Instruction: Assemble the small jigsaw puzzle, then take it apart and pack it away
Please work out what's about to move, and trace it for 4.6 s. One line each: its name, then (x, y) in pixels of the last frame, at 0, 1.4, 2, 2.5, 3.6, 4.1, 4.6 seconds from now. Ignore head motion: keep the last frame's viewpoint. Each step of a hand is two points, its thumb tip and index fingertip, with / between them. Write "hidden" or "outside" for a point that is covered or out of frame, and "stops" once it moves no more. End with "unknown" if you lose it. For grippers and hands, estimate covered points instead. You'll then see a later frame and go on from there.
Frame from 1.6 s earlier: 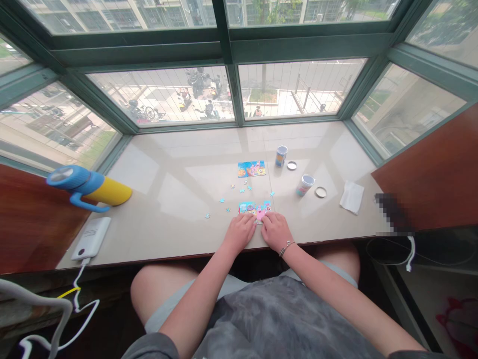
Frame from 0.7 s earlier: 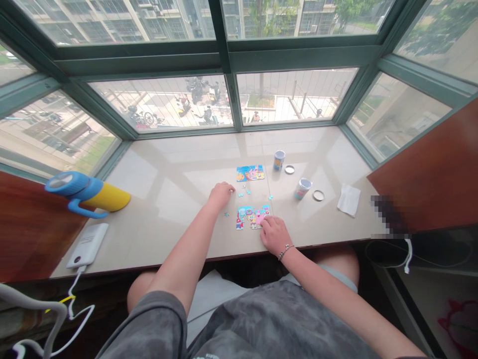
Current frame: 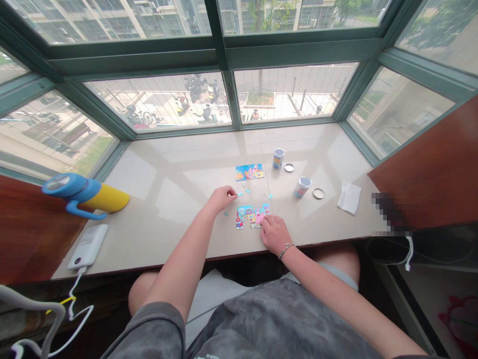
small pale multicolored puzzle piece: (231, 195) (247, 218) (246, 219) hidden hidden hidden hidden
left hand: (235, 197)/(235, 196) (248, 220)/(251, 222) (248, 224)/(248, 222) (247, 224)/(249, 226) (239, 223)/(244, 218) (236, 222)/(239, 216) (204, 225)/(204, 220)

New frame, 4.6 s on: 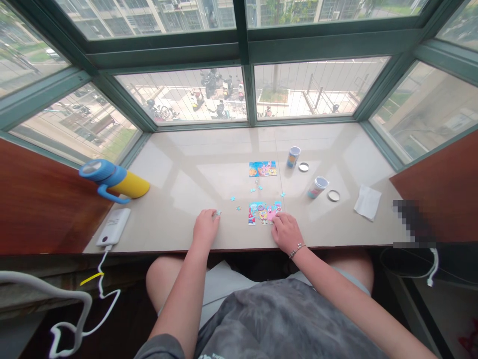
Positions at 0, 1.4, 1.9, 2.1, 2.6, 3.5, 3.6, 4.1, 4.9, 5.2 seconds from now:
small light blue patterned puzzle piece: (218, 213) (258, 219) (257, 220) (257, 220) hidden hidden hidden hidden hidden hidden
left hand: (218, 217)/(217, 212) (258, 223)/(260, 223) (259, 222)/(260, 223) (258, 222)/(260, 223) (250, 229)/(252, 223) (250, 235)/(255, 225) stops
right hand: (276, 226)/(272, 222) (276, 226)/(273, 223) (276, 226)/(273, 223) (276, 226)/(273, 223) (276, 226)/(273, 222) (261, 226)/(260, 222) stops

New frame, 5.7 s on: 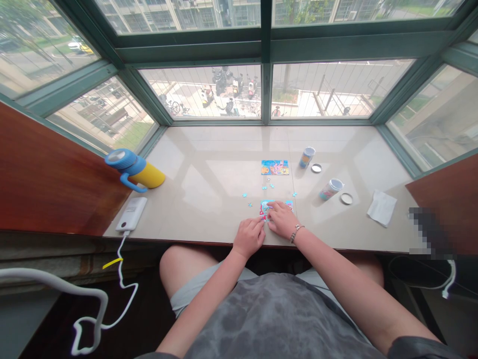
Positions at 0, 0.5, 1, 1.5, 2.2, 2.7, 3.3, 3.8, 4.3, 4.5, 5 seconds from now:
left hand: (261, 231)/(267, 223) (261, 230)/(266, 224) (262, 230)/(267, 223) (261, 230)/(266, 224) (261, 231)/(267, 221) (261, 230)/(266, 221) (250, 205)/(250, 202) (252, 203)/(254, 199) (268, 182)/(270, 180) (268, 181)/(269, 179) (274, 184)/(271, 184)
right hand: (270, 222)/(270, 219) (269, 222)/(269, 218) (268, 222)/(269, 217) (267, 221)/(269, 217) (286, 220)/(284, 217) (288, 226)/(285, 217) stops

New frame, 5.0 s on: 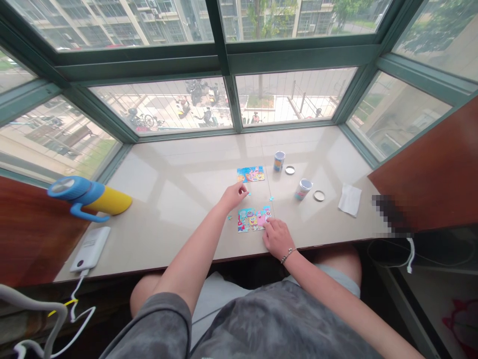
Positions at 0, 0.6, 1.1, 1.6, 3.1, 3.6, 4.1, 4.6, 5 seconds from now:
small pink and blue puzzle piece: (243, 189) (251, 225) (249, 234) (252, 226) (248, 226) (248, 226) hidden hidden hidden
left hand: (248, 193)/(245, 193) (248, 232)/(254, 227) (247, 238)/(252, 234) (239, 236)/(241, 230) (240, 237)/(244, 234) (240, 237)/(244, 234) (240, 237)/(244, 234) (239, 236)/(241, 234) (238, 236)/(241, 229)
right hand: (267, 233)/(263, 227) (260, 238)/(260, 227) (252, 243)/(249, 235) (251, 234)/(251, 228) (249, 233)/(247, 230) (250, 233)/(249, 231) (251, 237)/(248, 231) (258, 239)/(254, 229) (259, 239)/(254, 231)

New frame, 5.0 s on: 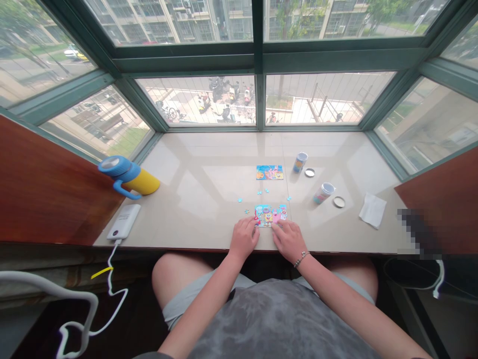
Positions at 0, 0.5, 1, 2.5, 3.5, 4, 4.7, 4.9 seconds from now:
small teal patterned puzzle piece: (246, 211) (246, 211) (245, 213) (260, 211) (257, 214) (263, 215) hidden hidden
left hand: (257, 229)/(260, 223) (247, 219)/(249, 212) (246, 213)/(244, 216) (262, 214)/(264, 214) (257, 214)/(259, 213) (267, 228)/(269, 218) (267, 228)/(269, 217) (265, 225)/(266, 214)

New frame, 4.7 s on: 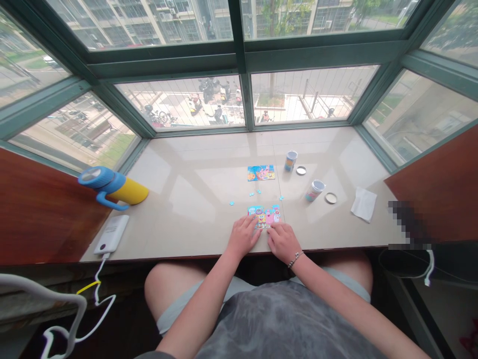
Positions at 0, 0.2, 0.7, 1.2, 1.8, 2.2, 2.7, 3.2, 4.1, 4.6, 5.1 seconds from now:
small bright blue puzzle piece: (232, 202) (232, 202) (232, 204) (235, 207) (233, 211) (242, 211) (247, 216) (269, 224) stops
left hand: (259, 231)/(261, 219) (257, 227)/(257, 216) (230, 209)/(236, 207) (233, 209)/(237, 205) (235, 212)/(233, 212) (242, 212)/(240, 209) (249, 216)/(247, 215) (269, 226)/(266, 223) stops
right hand: (271, 237)/(267, 233) (272, 237)/(268, 232) (272, 237)/(268, 234) (272, 237)/(269, 234) (272, 238)/(269, 235) (272, 238)/(269, 235) (275, 234)/(271, 232) (275, 227)/(271, 220) stops

